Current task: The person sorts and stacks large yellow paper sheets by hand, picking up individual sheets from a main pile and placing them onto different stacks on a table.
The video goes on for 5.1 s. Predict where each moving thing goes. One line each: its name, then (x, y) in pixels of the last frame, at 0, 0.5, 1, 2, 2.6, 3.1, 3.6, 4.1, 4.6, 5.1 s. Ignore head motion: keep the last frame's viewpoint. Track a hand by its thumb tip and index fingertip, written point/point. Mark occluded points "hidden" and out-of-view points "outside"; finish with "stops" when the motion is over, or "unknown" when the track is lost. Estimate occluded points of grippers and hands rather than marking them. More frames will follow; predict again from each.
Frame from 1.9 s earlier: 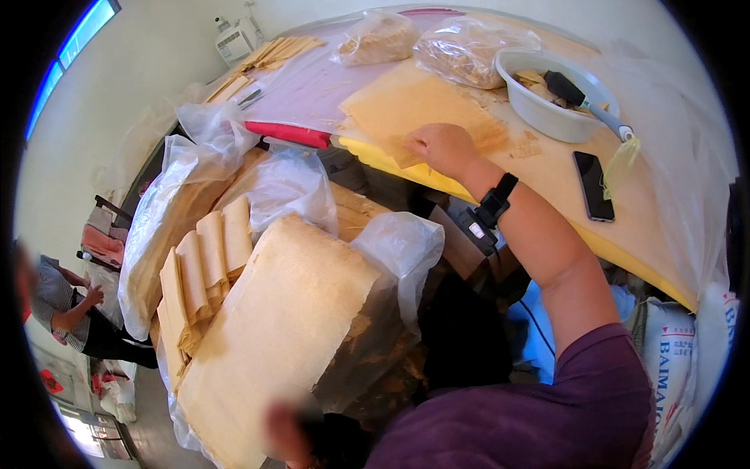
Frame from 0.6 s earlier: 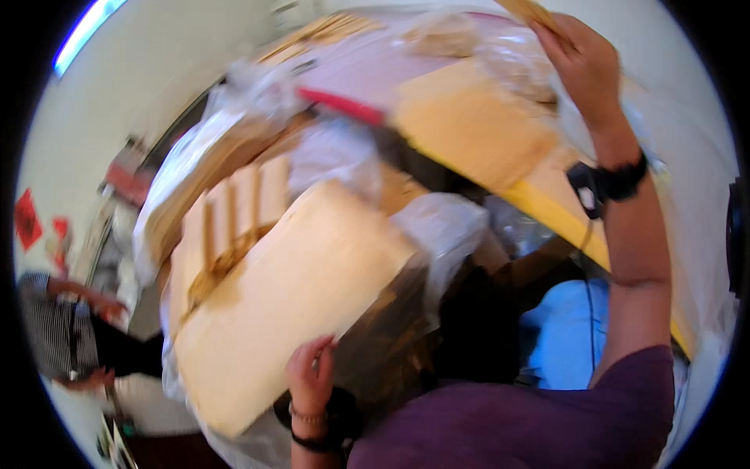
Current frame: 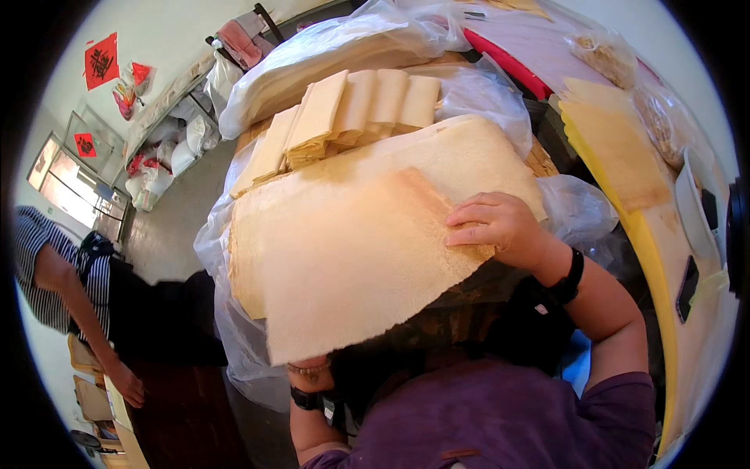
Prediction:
short yellow sheet with a brown edge: (357, 264) (369, 223) (353, 223) (363, 215) (455, 218) hidden hidden hidden hidden hidden
long pale yellow sheet: (375, 162) (375, 162) (265, 254) (268, 242) (386, 179) (429, 175) (415, 193) (418, 202) (415, 203) (376, 223)
left hand: (282, 306)/(301, 281) (309, 286)/(309, 278) (310, 283)/(303, 274) (249, 279)/(252, 262) (444, 194)/(439, 199) (447, 216)/(439, 184) (373, 217)/(373, 196) (386, 220)/(385, 196) (361, 269)/(341, 250) (276, 246)/(262, 222)
right hand: (473, 238)/(456, 238) (470, 214)/(453, 215) (411, 249)/(393, 230) (390, 251)/(378, 228) (386, 243)/(380, 219) (383, 249)/(375, 225) (397, 249)/(392, 231) (490, 235)/(488, 233) (468, 258)/(450, 269) (497, 256)/(477, 262)

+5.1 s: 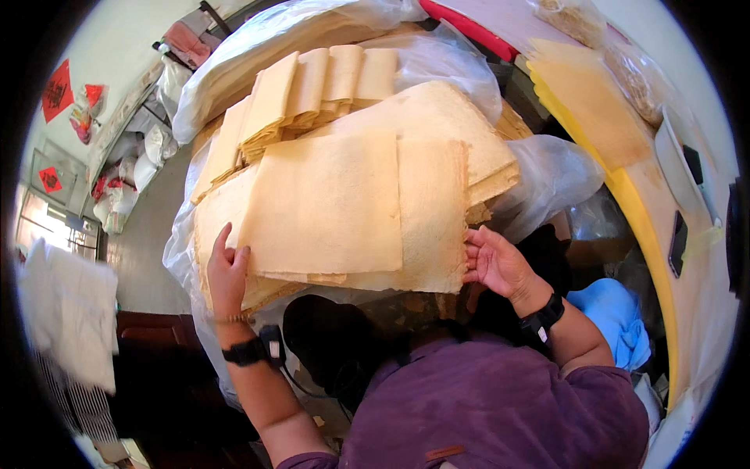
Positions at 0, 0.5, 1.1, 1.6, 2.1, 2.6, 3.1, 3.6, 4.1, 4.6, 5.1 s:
long pale yellow sheet: (346, 209) (332, 219) (321, 241) (304, 235) (286, 215) (283, 222) (313, 233) (314, 219) (318, 219) (315, 209) (221, 134)
left hand: (245, 248)/(227, 225) (348, 285)/(360, 252) (299, 299)/(311, 290) (300, 307)/(311, 295) (255, 258)/(263, 255) (270, 263)/(258, 255) (272, 295)/(271, 279) (265, 254)/(265, 265) (353, 246)/(317, 209) (304, 267)/(293, 232) (200, 206)/(195, 173)
right hand: (479, 228)/(459, 237) (430, 264)/(422, 276) (456, 295)/(441, 310) (381, 204)/(367, 192) (363, 195)/(368, 191) (331, 251)/(308, 226) (390, 199)/(383, 193) (354, 166)/(370, 157) (320, 200)/(316, 177) (360, 179)/(347, 153) (413, 193)/(400, 159)

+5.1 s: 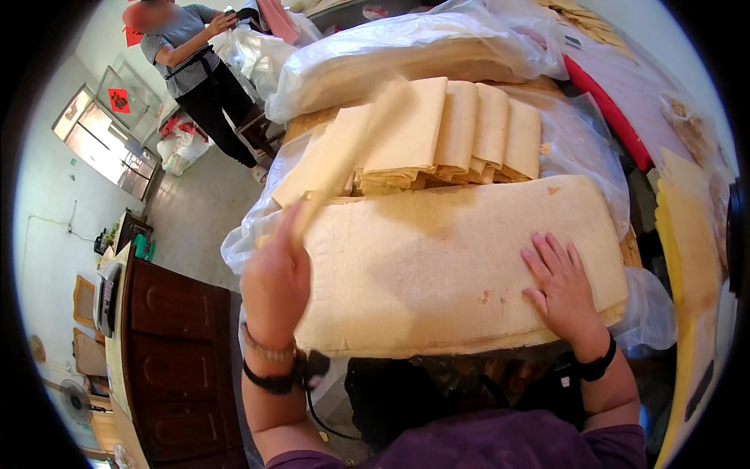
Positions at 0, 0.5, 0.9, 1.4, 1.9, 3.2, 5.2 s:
long pale yellow sheet: (346, 158) (342, 138) (341, 149) (341, 149) (341, 149) (341, 149) hidden
thick bunch of long yellow sheets: (451, 267) (451, 267) (451, 267) (451, 267) (526, 277) (463, 270) (386, 277)
left hand: (295, 240)/(298, 199) (326, 169)/(324, 157) (560, 310)/(567, 294) (574, 288)/(574, 284) (557, 305)/(562, 254) (563, 317)/(568, 269) (331, 298)/(330, 296)
right hand: (527, 291)/(528, 252) (518, 289)/(522, 252) (577, 317)/(567, 306) (618, 317)/(603, 295) (588, 269)/(611, 251) (552, 203)/(559, 167) (402, 315)/(380, 284)

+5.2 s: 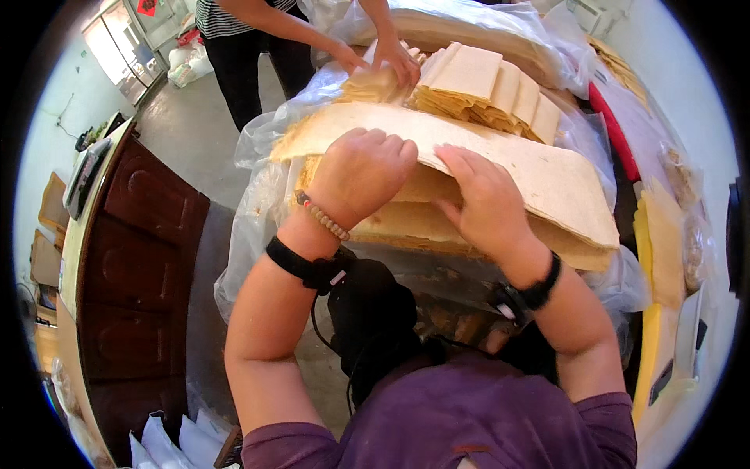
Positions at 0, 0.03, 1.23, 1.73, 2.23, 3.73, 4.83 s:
thick bunch of long yellow sheets: (451, 158) (452, 158) (457, 179) (469, 180) (509, 173) (552, 168) (486, 172)
left hand: (393, 166)/(396, 161) (394, 166)/(397, 162) (333, 114)/(318, 116) (338, 122)/(331, 117) (350, 151)/(359, 132) (482, 147)/(480, 141) (346, 216)/(357, 200)
right hand: (452, 198)/(449, 158) (450, 189)/(444, 155) (405, 232)/(394, 202) (403, 238)/(388, 199) (406, 248)/(398, 201) (430, 249)/(452, 192) (426, 229)/(429, 200)

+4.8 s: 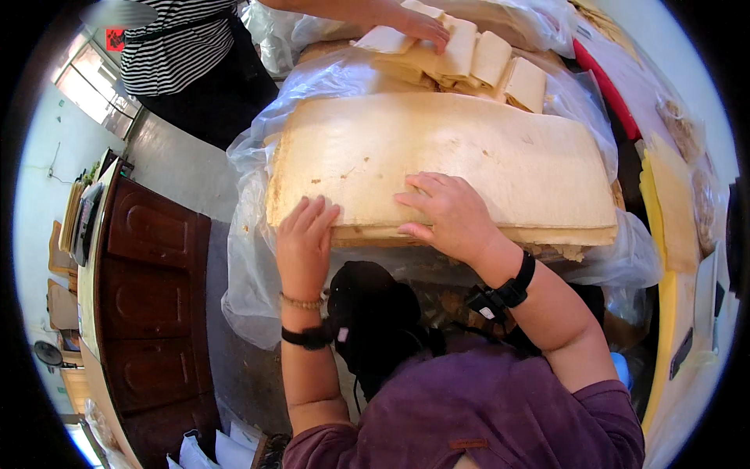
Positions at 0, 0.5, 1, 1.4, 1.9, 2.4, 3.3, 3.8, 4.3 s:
thick bunch of long yellow sheets: (439, 170) (378, 230) stops
long pale yellow sheet: (439, 158) (424, 164) (420, 167) (418, 162) (425, 147) (431, 146) (562, 99) (625, 133) (640, 171)
left hand: (328, 224)/(336, 207) (320, 244)/(319, 220) (315, 236)/(306, 206) (307, 232)/(302, 208) (339, 164)/(341, 155) (322, 145)/(327, 137) (411, 173)/(402, 144) (467, 180)/(466, 150) (457, 178)/(460, 148)
right hand: (410, 226)/(408, 196) (385, 216)/(387, 193) (335, 199)/(332, 187) (337, 163)/(328, 152) (339, 165)/(327, 153) (347, 154)/(335, 141) (654, 90)/(636, 81) unknown

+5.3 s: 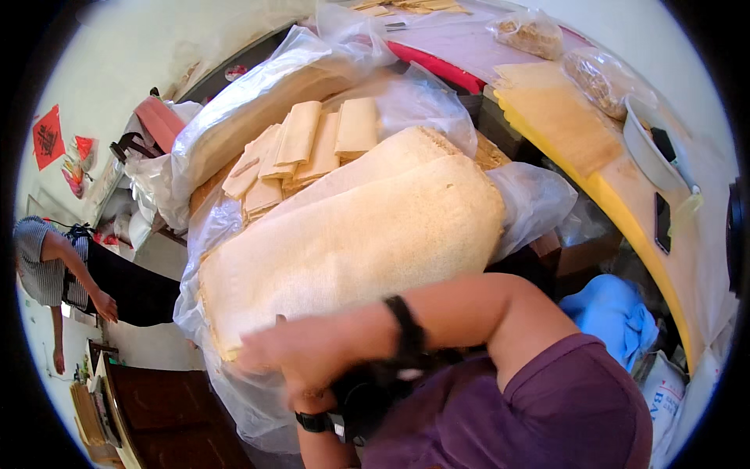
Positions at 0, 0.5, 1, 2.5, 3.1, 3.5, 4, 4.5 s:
long pale yellow sheet: (357, 246) (364, 249) (350, 234) (259, 289) (254, 299) (266, 211) (346, 213) (338, 235)
short yellow sheet with a wide brown band: (565, 123) (565, 123) (565, 123) (339, 242) (336, 247) (350, 200) (366, 165) (357, 193)
left hand: (288, 328)/(291, 312) (258, 342)/(258, 326) (269, 355)/(290, 356) (298, 320)/(292, 311) (242, 365)/(254, 369) (316, 253)/(313, 265) (432, 226)/(427, 217) (317, 231)/(305, 210)
right hand: (277, 394)/(256, 374) (462, 265)/(449, 270) (544, 194)/(542, 186) (430, 252)/(406, 250) (378, 269)/(354, 250) (374, 269)/(353, 250) (376, 275)/(355, 252) (367, 256)/(349, 234)

